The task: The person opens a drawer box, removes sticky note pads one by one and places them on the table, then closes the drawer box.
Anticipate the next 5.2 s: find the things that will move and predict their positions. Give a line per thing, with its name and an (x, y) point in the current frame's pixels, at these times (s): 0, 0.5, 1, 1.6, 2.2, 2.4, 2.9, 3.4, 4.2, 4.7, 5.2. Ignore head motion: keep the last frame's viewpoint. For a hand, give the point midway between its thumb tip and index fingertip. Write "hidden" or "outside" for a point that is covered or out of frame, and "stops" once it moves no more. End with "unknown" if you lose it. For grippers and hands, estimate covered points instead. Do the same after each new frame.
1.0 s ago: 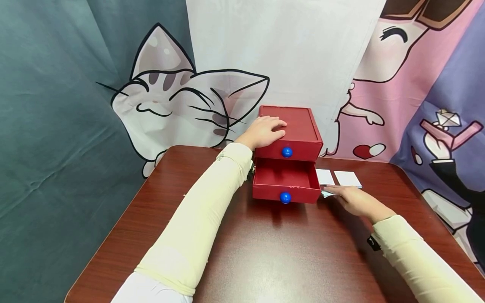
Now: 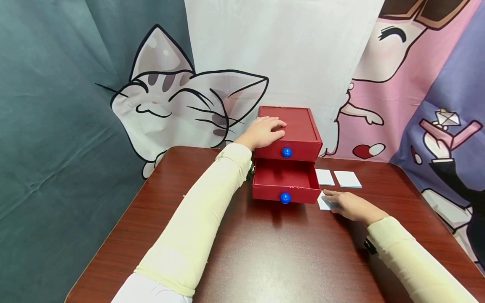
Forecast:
red drawer with blue knob: (286, 189) (286, 189) (286, 189) (286, 189) (286, 189) (285, 190) (285, 188) (285, 180) (283, 167) stops
right hand: (328, 205) (327, 203) (328, 203) (332, 175) (290, 194) (283, 200) (282, 199) (283, 191) (280, 176) (279, 173) (277, 173)

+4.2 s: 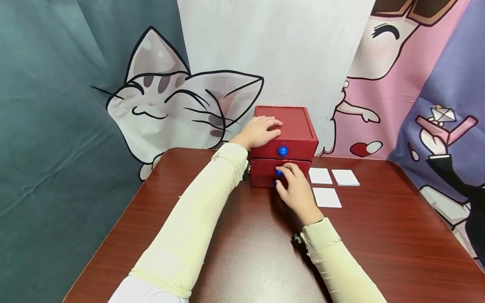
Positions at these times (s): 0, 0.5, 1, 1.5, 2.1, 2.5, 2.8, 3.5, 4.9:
red drawer with blue knob: (271, 181) (271, 181) (271, 181) (277, 180) (278, 180) (278, 183) (278, 186) (279, 193) (279, 194)
right hand: (277, 175) (276, 173) (274, 172) (278, 182) (275, 185) (276, 189) (277, 195) (277, 205) (276, 203)

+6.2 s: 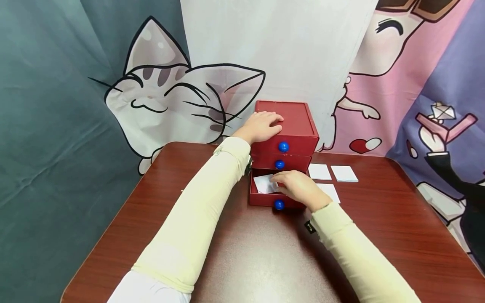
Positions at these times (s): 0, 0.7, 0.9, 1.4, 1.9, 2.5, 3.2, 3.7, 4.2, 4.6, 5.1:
white sticky note pad: (265, 183) (265, 185) (266, 183) (274, 185) (304, 175) (350, 177) (349, 193) stops
right hand: (273, 186) (268, 188) (270, 188) (279, 187) (314, 177) (357, 178) (356, 200) (354, 199) (351, 191) (326, 176) (280, 206)

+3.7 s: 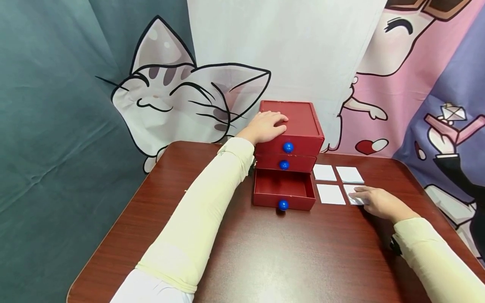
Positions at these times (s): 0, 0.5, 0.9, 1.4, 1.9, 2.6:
red drawer with blue knob: (283, 196) (283, 196) (283, 196) (284, 196) (283, 194) (281, 178)
right hand: (359, 201) (357, 193) (331, 177) (285, 206) (282, 210) (278, 188)

